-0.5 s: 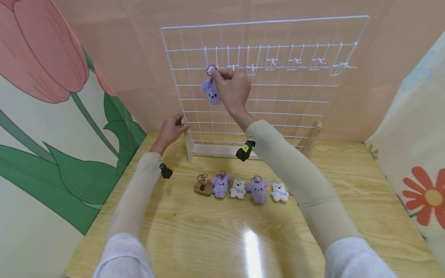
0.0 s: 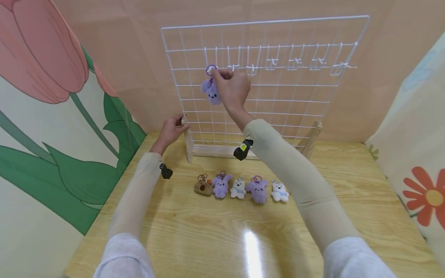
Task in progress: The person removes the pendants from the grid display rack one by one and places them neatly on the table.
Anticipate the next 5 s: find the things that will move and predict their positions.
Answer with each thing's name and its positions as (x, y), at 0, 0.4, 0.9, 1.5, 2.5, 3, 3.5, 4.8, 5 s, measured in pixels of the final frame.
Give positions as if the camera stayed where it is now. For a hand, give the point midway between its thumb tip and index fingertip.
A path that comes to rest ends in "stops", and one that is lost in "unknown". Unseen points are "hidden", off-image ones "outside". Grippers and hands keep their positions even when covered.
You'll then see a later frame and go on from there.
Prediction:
purple plush keychain pendant: (212, 91) (212, 91) (210, 92) (207, 100) (200, 140) (196, 154) (190, 163) (182, 182) (185, 182)
right hand: (223, 70) (223, 71) (222, 73) (218, 79) (207, 124) (203, 140) (199, 150) (191, 171) (192, 171)

